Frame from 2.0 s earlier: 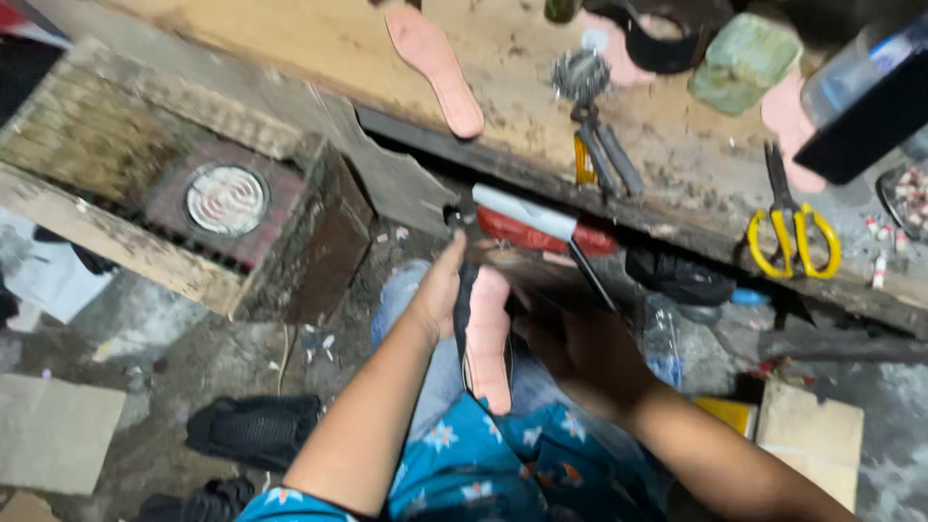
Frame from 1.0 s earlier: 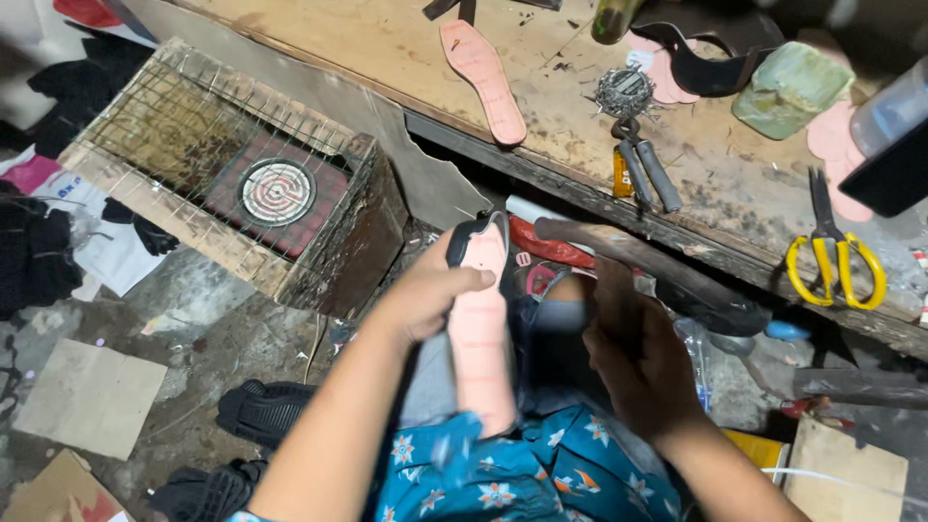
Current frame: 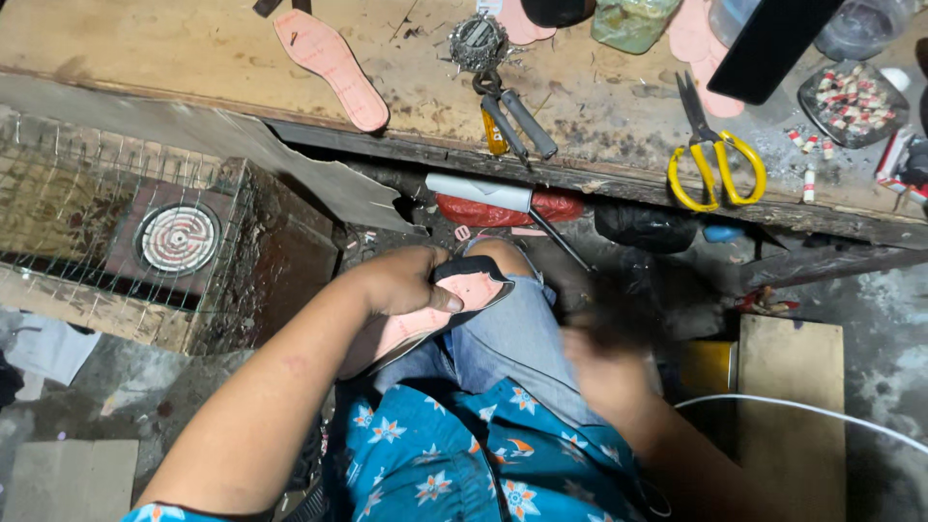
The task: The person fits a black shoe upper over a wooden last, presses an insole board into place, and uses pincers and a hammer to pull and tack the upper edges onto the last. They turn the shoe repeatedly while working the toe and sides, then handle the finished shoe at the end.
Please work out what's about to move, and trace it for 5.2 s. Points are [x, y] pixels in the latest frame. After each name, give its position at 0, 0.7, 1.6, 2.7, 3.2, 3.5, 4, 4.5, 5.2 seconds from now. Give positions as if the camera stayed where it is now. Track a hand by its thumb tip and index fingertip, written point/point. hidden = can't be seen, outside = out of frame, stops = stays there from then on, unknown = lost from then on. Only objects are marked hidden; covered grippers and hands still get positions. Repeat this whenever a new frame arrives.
black shoe on wooden last with pink insole: [428, 312] [460, 299] [407, 258] [259, 306] [273, 307] [243, 310] [241, 331] [242, 315] [325, 280]
wooden-handled hammer: [626, 297] [592, 247] [612, 170] [611, 148] stops
grey-handled pincers: [509, 116] [509, 116] [509, 116] [520, 91] [387, 216] [298, 359] [340, 377] [322, 356] [365, 263]
left hand: [453, 310]/[451, 278] [462, 326]/[453, 288] [412, 282]/[390, 236] [227, 270]/[208, 255] [256, 271]/[243, 258] [259, 302]/[248, 279] [269, 326]/[254, 300] [267, 309]/[234, 279] [303, 319]/[303, 304]
right hand: [565, 318]/[566, 329] [582, 283]/[601, 237] [612, 215]/[628, 153] [538, 122]/[553, 112] [422, 262]/[394, 236] [328, 379]/[296, 360] [346, 390]/[336, 379] [344, 376]/[325, 363] [354, 288]/[361, 271]

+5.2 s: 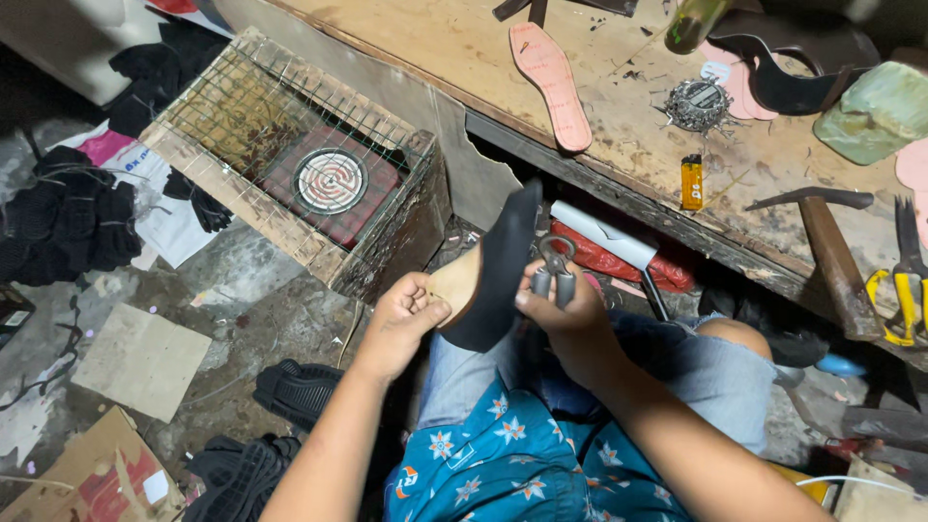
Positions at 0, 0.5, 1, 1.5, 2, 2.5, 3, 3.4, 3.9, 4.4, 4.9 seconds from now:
black shoe on wooden last with pink insole: [487, 276] [518, 267] [507, 269] [252, 277] [290, 280] [325, 211] [327, 215] stops
grey-handled pincers: [554, 278] [571, 288] [553, 295] [629, 301] [599, 337] [497, 306] stops
left hand: [450, 302]/[449, 288] [495, 362]/[465, 282] [503, 377]/[458, 296] [261, 338]/[216, 326] [280, 304]/[258, 301] [306, 254]/[294, 244] [306, 260]/[301, 255] [301, 259]/[308, 254] [301, 264]/[303, 261] [307, 263]/[299, 259] [304, 266]/[292, 265]
right hand: [523, 295]/[528, 280] [553, 287]/[540, 276] [543, 270]/[526, 271] [614, 285]/[615, 286] [590, 317]/[591, 315] [502, 328]/[505, 319] stops

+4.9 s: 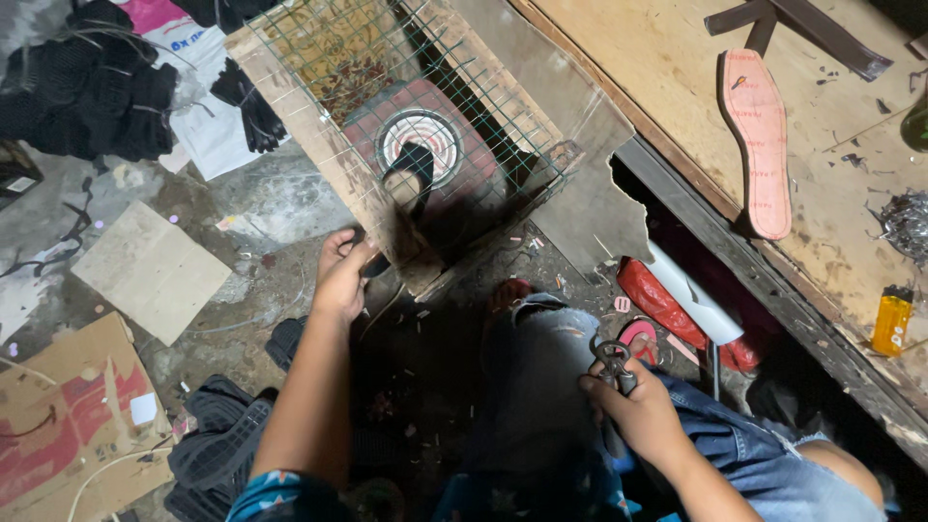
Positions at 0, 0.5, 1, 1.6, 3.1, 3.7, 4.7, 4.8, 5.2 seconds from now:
black shoe on wooden last with pink insole: [402, 191] [330, 366] [591, 363] [543, 428] [682, 487] [652, 446] [658, 423] [633, 421] [601, 445]
grey-handled pincers: [615, 386] [577, 407] [715, 366] [673, 459] outside [666, 429] [675, 400] [647, 383] [615, 413]
left hand: [370, 242]/[353, 232] [283, 450]/[282, 395] [515, 411]/[540, 343] [541, 400]/[525, 327] [711, 518]/[721, 459] [665, 453]/[681, 400] [671, 428]/[678, 371] [649, 418]/[654, 358] [600, 421]/[605, 372]
right hand: [585, 386]/[594, 386] [540, 387]/[544, 370] [640, 369]/[697, 331] [632, 521]/[614, 424] outside/[664, 502] [641, 426]/[621, 409] [671, 419]/[687, 396] [644, 404]/[658, 381] [641, 468]/[658, 431]

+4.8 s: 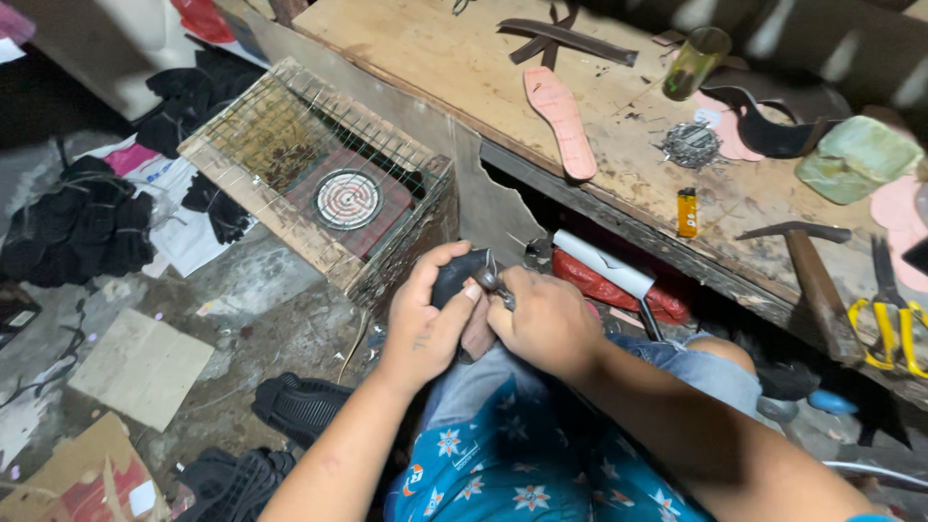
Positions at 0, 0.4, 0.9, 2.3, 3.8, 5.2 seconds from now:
black shoe on wooden last with pink insole: [465, 294] [446, 315] [439, 316] [457, 317] [558, 328] [560, 344]
grey-handled pincers: [499, 287] [468, 304] [464, 313] [484, 317] [571, 352] [579, 368]
left hand: [474, 289]/[466, 248] [432, 291]/[440, 268] [422, 287]/[435, 271] [448, 290]/[451, 279] [564, 303]/[573, 280] [568, 322]/[577, 302]
right hand: [499, 301]/[509, 286] [496, 338]/[501, 309] [472, 339]/[481, 319] [497, 345]/[507, 327] [553, 380]/[555, 374] [572, 403]/[575, 398]

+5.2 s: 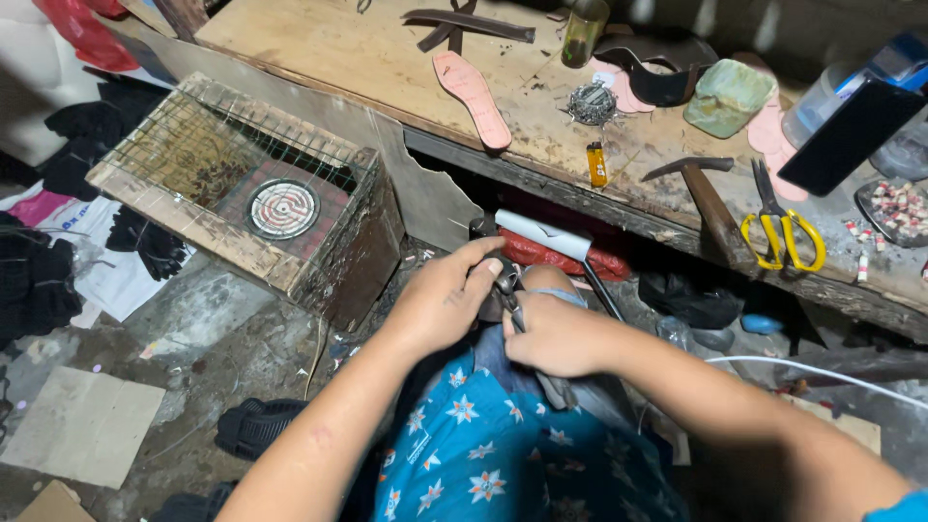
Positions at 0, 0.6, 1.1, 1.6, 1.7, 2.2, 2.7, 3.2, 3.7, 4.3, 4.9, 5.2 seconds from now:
black shoe on wooden last with pink insole: [490, 290] [499, 286] [501, 289] [497, 292] [497, 290] [482, 284] [479, 283] [475, 285] stops
grey-handled pincers: [516, 315] [527, 299] [507, 323] [517, 314] [511, 315] [482, 302] [478, 307] [473, 310] [470, 304] [470, 308] [468, 328] [479, 345]
left hand: [492, 267]/[500, 250] [495, 285]/[491, 267] [488, 280]/[497, 262] [482, 298]/[482, 278] [486, 294]/[485, 276] [466, 279]/[470, 261] [465, 278]/[455, 267] [462, 286]/[447, 275] [456, 283]/[433, 276] [455, 287]/[429, 280] [450, 276]/[423, 272] [454, 283]/[422, 283]
right hand: [514, 348]/[518, 344] [536, 329]/[539, 320] [509, 361]/[511, 348] [523, 348]/[529, 354] [507, 334]/[508, 333] [486, 333]/[496, 309] [486, 320]/[498, 314] [478, 325]/[493, 322] [468, 319]/[490, 319] [459, 327]/[479, 348] [449, 318]/[442, 324] [461, 330]/[451, 345]

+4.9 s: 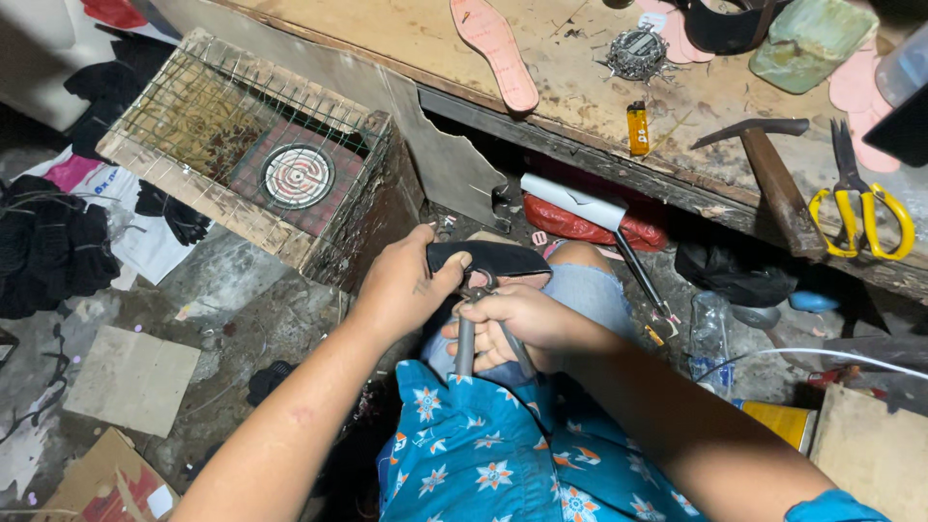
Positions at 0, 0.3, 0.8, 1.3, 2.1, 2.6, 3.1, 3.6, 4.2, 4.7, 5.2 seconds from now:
black shoe on wooden last with pink insole: [486, 264] [488, 269] [482, 268] [485, 267] [491, 275] [487, 272] [483, 266] [500, 303] [504, 306] [499, 297] [487, 291]
wooden-handled hammer: [777, 186] [777, 186] [777, 186] [777, 186] [777, 186] [777, 186] [777, 186] [777, 186] [774, 152] [548, 286] [498, 257]
grey-handled pincers: [483, 319] [495, 336] [482, 309] [464, 345] [511, 351] [479, 354] [615, 158] [580, 105] [591, 115] stops
left hand: [464, 261]/[436, 256] [469, 270]/[435, 267] [461, 268]/[425, 259] [464, 270]/[427, 261] [478, 290]/[441, 281] [475, 282]/[428, 283] [468, 274]/[427, 264] [481, 280]/[457, 267] [444, 231]/[467, 245] [451, 226]/[473, 238] [440, 226]/[464, 237]
right hand: [463, 305]/[456, 310] [477, 317]/[467, 332] [476, 331]/[467, 326] [462, 367]/[472, 364] [489, 318]/[476, 334] [452, 321]/[446, 340] [591, 188]/[611, 168] [581, 132]/[597, 102] [759, 202]/[784, 192] [541, 325]/[572, 332] [517, 306]/[534, 291]

